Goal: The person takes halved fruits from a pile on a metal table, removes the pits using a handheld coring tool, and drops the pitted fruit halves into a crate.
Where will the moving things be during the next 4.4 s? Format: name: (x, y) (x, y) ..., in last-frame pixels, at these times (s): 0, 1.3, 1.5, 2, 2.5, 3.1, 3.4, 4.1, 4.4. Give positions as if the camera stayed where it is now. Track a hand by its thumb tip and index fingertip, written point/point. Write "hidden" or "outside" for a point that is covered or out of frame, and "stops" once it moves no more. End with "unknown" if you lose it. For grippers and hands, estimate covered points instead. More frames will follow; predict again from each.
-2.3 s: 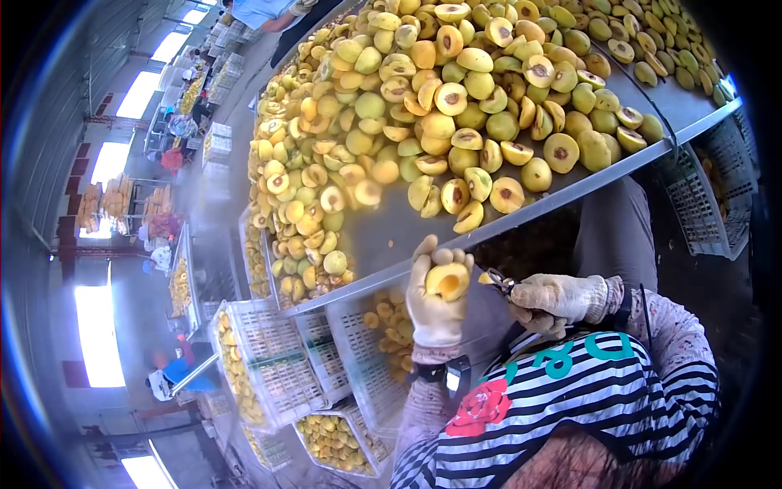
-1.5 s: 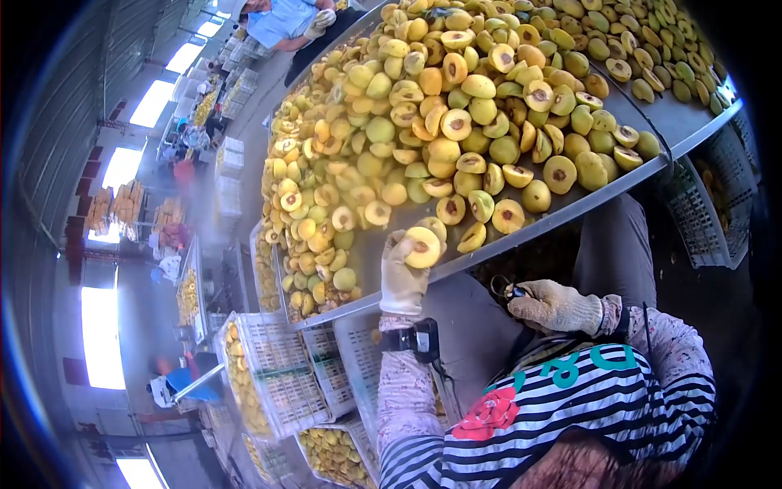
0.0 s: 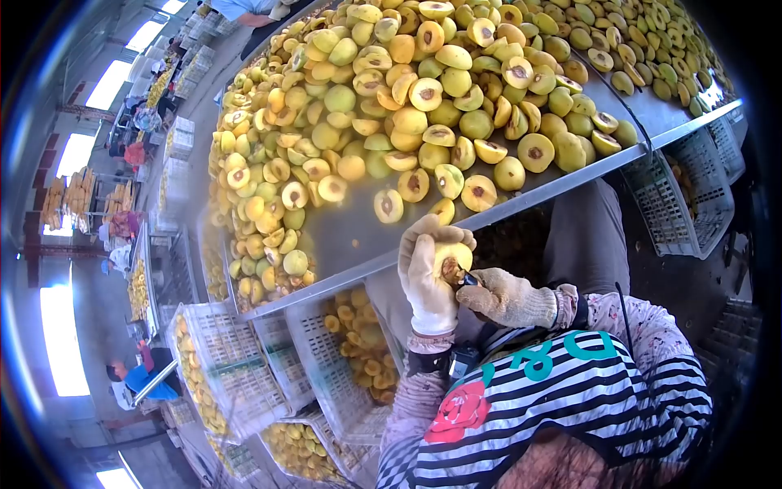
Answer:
metal coring tool: (466, 278) (456, 272) (471, 297) (495, 274) (463, 265) (447, 289) (456, 296) (475, 302) (473, 256)
yellow peach half: (452, 263) (417, 279) (449, 273) hidden hidden hidden hidden hidden hidden
yellow peach half: (389, 205) (389, 205) (389, 205) (389, 205) (430, 247) (428, 275) (440, 283) (442, 261) (459, 276)
left hand: (424, 236)/(437, 222) (389, 258)/(399, 241) (419, 250)/(433, 232) (361, 243)/(357, 237) (413, 233)/(420, 218) (406, 273)/(423, 255) (427, 266)/(446, 245) (418, 232)/(435, 217) (444, 250)/(445, 229)
right hand: (457, 298)/(459, 298) (459, 288)/(480, 313) (471, 316)/(476, 315) (492, 292)/(496, 301) (462, 286)/(475, 300) (437, 312)/(444, 310) (448, 319)/(453, 319) (483, 307)/(502, 322) (467, 277)/(467, 244)

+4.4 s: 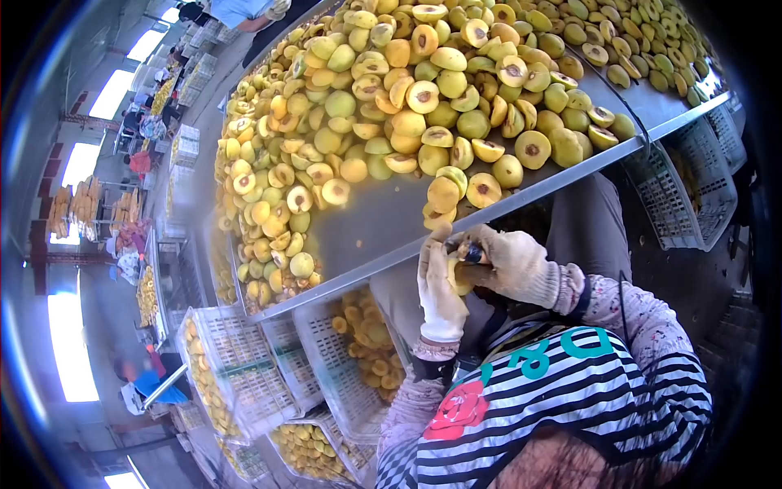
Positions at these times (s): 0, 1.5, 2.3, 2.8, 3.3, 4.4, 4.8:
metal coring tool: (472, 253) (455, 272) (462, 302) (510, 260) (516, 238) (461, 275) (473, 274)
yellow peach half: (444, 194) (433, 259) (455, 269) hidden hidden hidden hidden
yellow-green peach half: (453, 178) (453, 178) (453, 178) (453, 178) (454, 198) (444, 242) (439, 262)
left hand: (443, 248)/(444, 228) (414, 241)/(423, 232) (449, 237)/(463, 223) (406, 238)/(398, 225) (459, 199)/(445, 183) (437, 247)/(443, 235) (421, 250)/(431, 233)
right hand: (466, 273)/(465, 242) (448, 290)/(453, 290) (461, 317)/(478, 320) (508, 276)/(519, 287) (511, 256)/(522, 269) (465, 290)/(475, 277) (469, 294)/(480, 291)

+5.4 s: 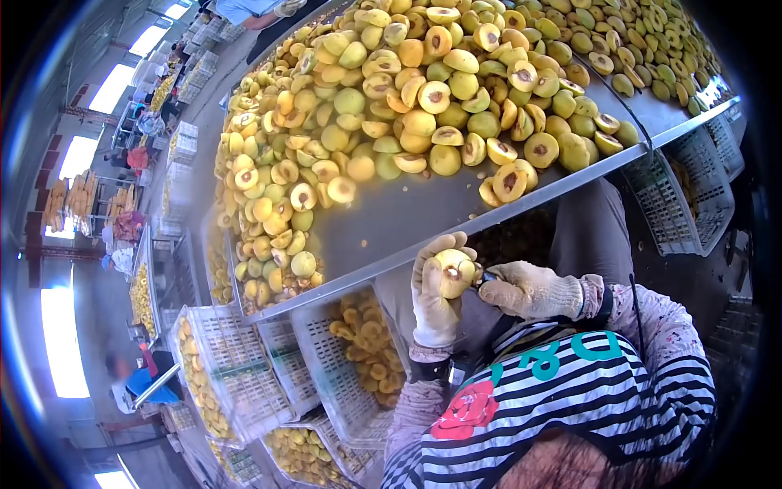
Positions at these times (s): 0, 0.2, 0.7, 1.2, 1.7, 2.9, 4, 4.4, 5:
metal coring tool: (483, 276) (472, 278) (484, 291) (485, 291) (491, 269) (517, 266) (484, 243) (477, 261) (492, 277)
yellow-green peach half: (453, 273) (456, 272) (474, 277) (485, 271) (485, 247) hidden hidden hidden hidden
yellow peach half: (411, 163) (411, 163) (411, 163) (411, 163) (411, 163) (412, 164) (455, 267) (464, 261) (472, 269)
left hand: (430, 263)/(449, 244) (426, 259)/(453, 242) (480, 243)/(497, 239) (483, 238)/(502, 221) (456, 220)/(483, 200) (413, 157)/(410, 150) (415, 245)/(450, 232) (450, 248)/(460, 240) (449, 237)/(477, 233)
right hand: (478, 293)/(486, 301) (470, 297)/(472, 287) (479, 309)/(480, 301) (484, 308)/(496, 316) (507, 256)/(522, 299) (521, 286)/(517, 290) (469, 271)/(475, 263) (479, 284)/(468, 256) (485, 293)/(483, 287)

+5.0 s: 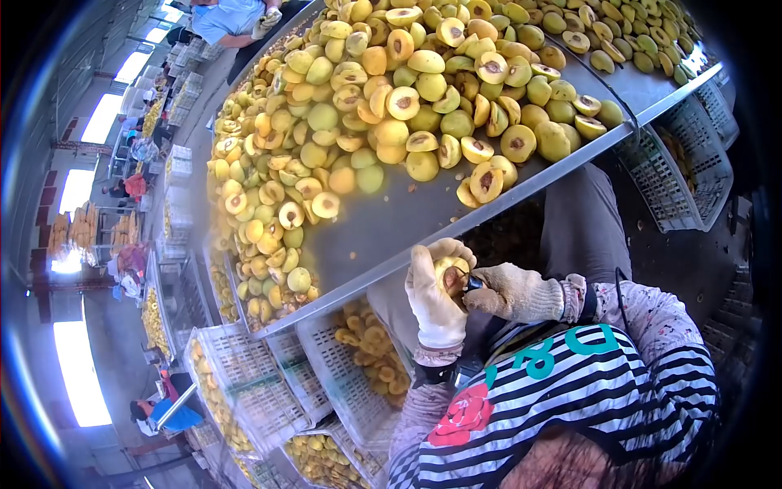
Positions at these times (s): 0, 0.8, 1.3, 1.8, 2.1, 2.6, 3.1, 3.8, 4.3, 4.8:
metal coring tool: (472, 282) (471, 282) (467, 286) (483, 268) (490, 287) (493, 236) (507, 261) (454, 279) (460, 276) (464, 280)
yellow peach half: (452, 275) (458, 274) (459, 272) (450, 253) (425, 290) hidden hidden hidden hidden hidden
yellow peach half: (422, 165) (422, 165) (422, 165) (422, 165) (422, 165) (422, 165) (423, 198) (435, 270) (441, 270) (444, 266)
left hand: (421, 250)/(450, 242) (430, 254)/(440, 227) (463, 241)/(486, 234) (428, 219)/(442, 206) (416, 266)/(421, 246) (419, 192)/(412, 170) (411, 196)/(411, 166) (407, 254)/(429, 251) (427, 258)/(440, 249) (416, 240)/(434, 219)
right hand: (463, 301)/(466, 292) (457, 305)/(455, 290) (474, 291)/(496, 317) (493, 274)/(516, 307) (499, 305)/(527, 318) (493, 243)/(507, 269) (508, 273)/(523, 289) (446, 297)/(457, 278) (459, 295)/(465, 280) (463, 295)/(478, 308)

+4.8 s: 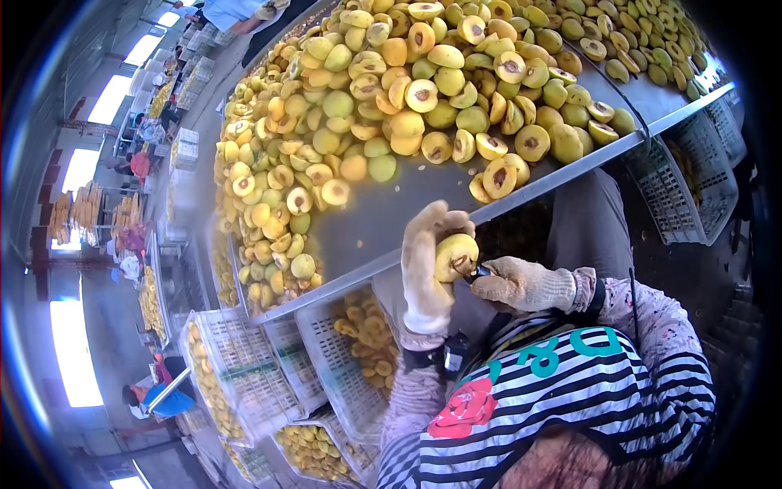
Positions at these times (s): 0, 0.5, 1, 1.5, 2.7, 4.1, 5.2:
metal coring tool: (474, 273) (471, 291) (453, 292) (473, 249) (460, 275) (503, 270) (454, 278)
yellow peach half: (456, 257) (464, 266) (455, 270) (396, 276) hidden hidden hidden
yellow peach half: (335, 192) (335, 192) (335, 192) (335, 192) (335, 192) (335, 192) (425, 270)
left hand: (431, 228)/(449, 209) (446, 259)/(458, 233) (428, 252)/(443, 227) (377, 258)/(382, 239) (407, 245)/(438, 238) (404, 297)/(400, 298) (411, 248)/(427, 245)
right hand: (473, 287)/(486, 302) (473, 294)/(497, 319) (465, 283)/(486, 320) (478, 252)/(492, 287) (453, 291)/(464, 301) (512, 285)/(528, 301) (442, 295)/(454, 295)

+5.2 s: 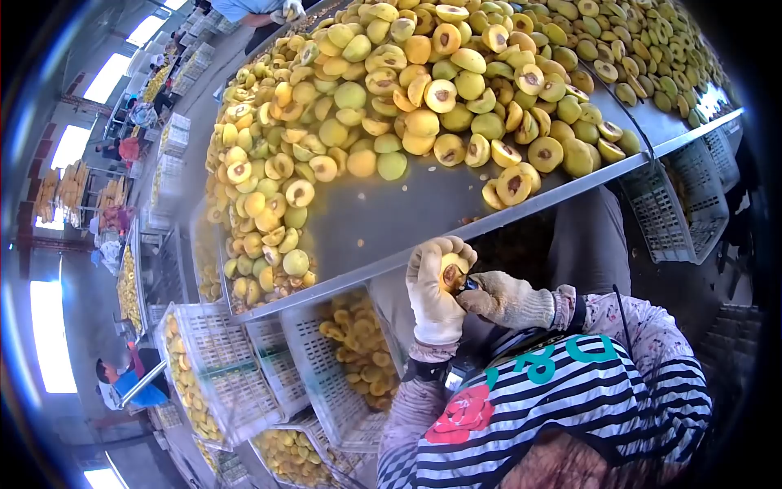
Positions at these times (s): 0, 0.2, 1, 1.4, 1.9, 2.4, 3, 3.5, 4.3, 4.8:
metal coring tool: (467, 282) (476, 288) (510, 306) (519, 288) (536, 282) (490, 279) (487, 273) (496, 282) (497, 275) (515, 276)
yellow peach half: (453, 270) (467, 274) (507, 252) hidden hidden hidden hidden hidden hidden hidden
greenish peach half: (391, 165) (391, 165) (391, 165) (391, 165) (393, 150) (461, 267) (472, 255) (488, 261) (492, 257) (389, 316)
left hand: (429, 248)/(446, 246) (453, 255)/(465, 257) (470, 218)/(490, 224) (404, 281)/(399, 283) (419, 172)/(399, 152) (440, 244)/(447, 237) (451, 232)/(477, 228) (472, 244)/(486, 222) (471, 225)/(489, 205) (380, 293)/(389, 277)
right hand: (456, 300)/(463, 300) (468, 306)/(479, 316) (507, 319)/(520, 329) (520, 307)/(528, 318) (542, 302)/(535, 309) (486, 292)/(489, 305) (481, 290)/(483, 303) (493, 293)/(517, 321) (512, 264)/(528, 304) (510, 284)/(518, 311)

